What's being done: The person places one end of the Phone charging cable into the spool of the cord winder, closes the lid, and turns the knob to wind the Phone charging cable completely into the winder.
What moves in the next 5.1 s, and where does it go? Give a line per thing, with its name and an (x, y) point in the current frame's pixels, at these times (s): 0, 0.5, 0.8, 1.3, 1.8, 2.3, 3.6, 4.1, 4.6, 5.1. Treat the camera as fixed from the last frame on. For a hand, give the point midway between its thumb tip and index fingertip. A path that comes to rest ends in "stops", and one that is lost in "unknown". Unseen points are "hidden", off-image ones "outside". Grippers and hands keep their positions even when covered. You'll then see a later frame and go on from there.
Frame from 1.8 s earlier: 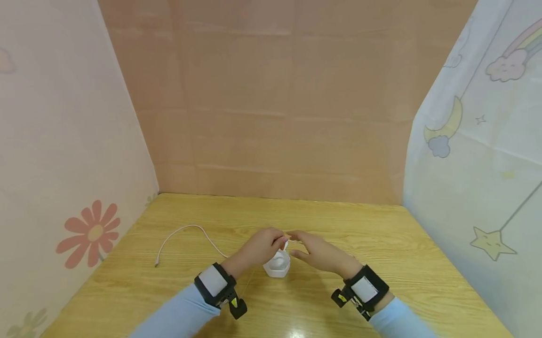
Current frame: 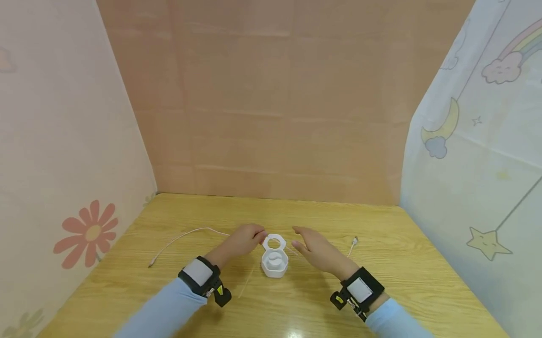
white phone charging cable: (258, 239) (274, 243) (278, 245) (282, 238) (291, 246) (299, 252) (318, 257) (316, 257) (305, 254) (290, 248)
left hand: (267, 241) (283, 252) (277, 251) (250, 238) (251, 238) (277, 248) (232, 228) (295, 247) (282, 255) (256, 245)
right hand: (295, 238) (285, 257) (293, 257) (316, 252) (304, 246) (277, 251) (293, 256) (287, 252) (289, 260) (300, 259)

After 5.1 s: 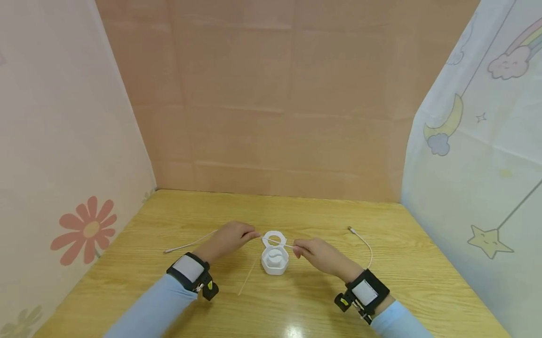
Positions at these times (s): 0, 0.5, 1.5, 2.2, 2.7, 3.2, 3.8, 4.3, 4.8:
white phone charging cable: (290, 246) (289, 246) (267, 234) (261, 241) (254, 245) (245, 242) (245, 238) (247, 244) (250, 244)
left hand: (256, 243) (269, 242) (259, 238) (284, 239) (291, 251) (277, 244) (271, 241) (282, 247) (288, 252)
right hand: (300, 257) (297, 256) (309, 253) (305, 251) (297, 251) (319, 245) (336, 243) (299, 236) (290, 252)

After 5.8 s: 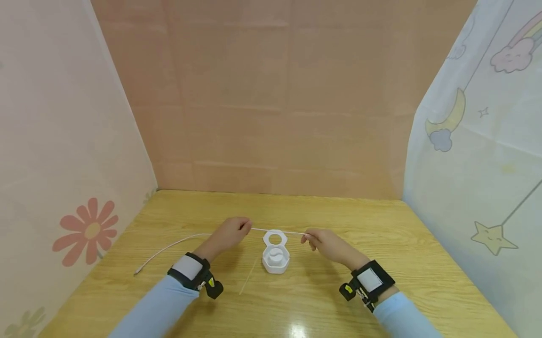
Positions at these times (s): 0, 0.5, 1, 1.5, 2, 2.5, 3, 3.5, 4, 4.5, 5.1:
white phone charging cable: (262, 230) (273, 234) (279, 236) (279, 233) (279, 231) (288, 235) (289, 238) (290, 240) (290, 238) (290, 235) (286, 240)
left hand: (251, 231) (272, 238) (281, 245) (239, 227) (200, 220) (248, 218) (294, 244) (286, 248) (277, 249) (278, 235) (290, 248)
right hand: (309, 242) (288, 232) (286, 247) (297, 246) (304, 242) (300, 245) (291, 245) (306, 247) (325, 245) (312, 241) (294, 250)

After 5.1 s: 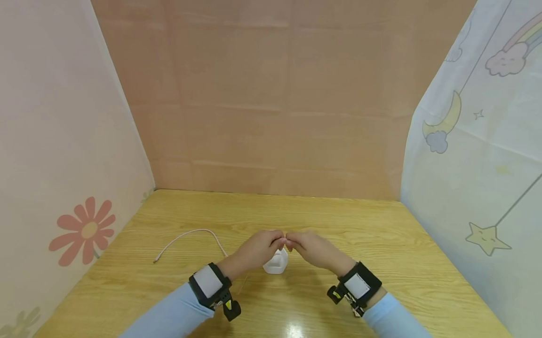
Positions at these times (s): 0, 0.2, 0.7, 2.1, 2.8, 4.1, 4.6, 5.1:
white phone charging cable: (284, 240) (283, 240) (282, 239) (263, 248) (265, 239) (265, 245) (278, 235) (280, 237)
left hand: (288, 248) (285, 248) (278, 249) (284, 249) (263, 246) (292, 244) (273, 244) (274, 244)
right hand: (291, 250) (296, 249) (321, 243) (279, 247) (304, 249) (306, 244) (328, 235) (311, 228)

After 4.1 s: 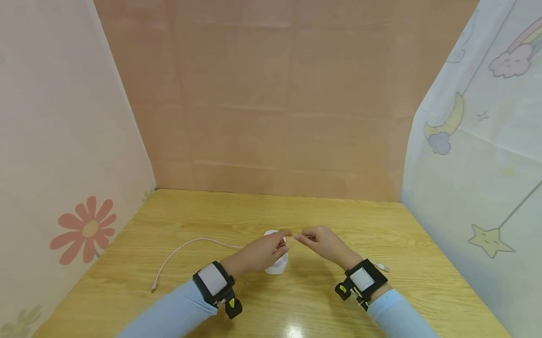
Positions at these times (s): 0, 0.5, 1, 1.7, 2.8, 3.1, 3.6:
white phone charging cable: (267, 245) (279, 236) (282, 238) (274, 241) (277, 249) (278, 249) (273, 248)
left hand: (294, 244) (274, 245) (275, 245) (261, 245) (281, 258) stops
right hand: (308, 245) (330, 236) (312, 229) (287, 248) (285, 256) (285, 257) (282, 254)

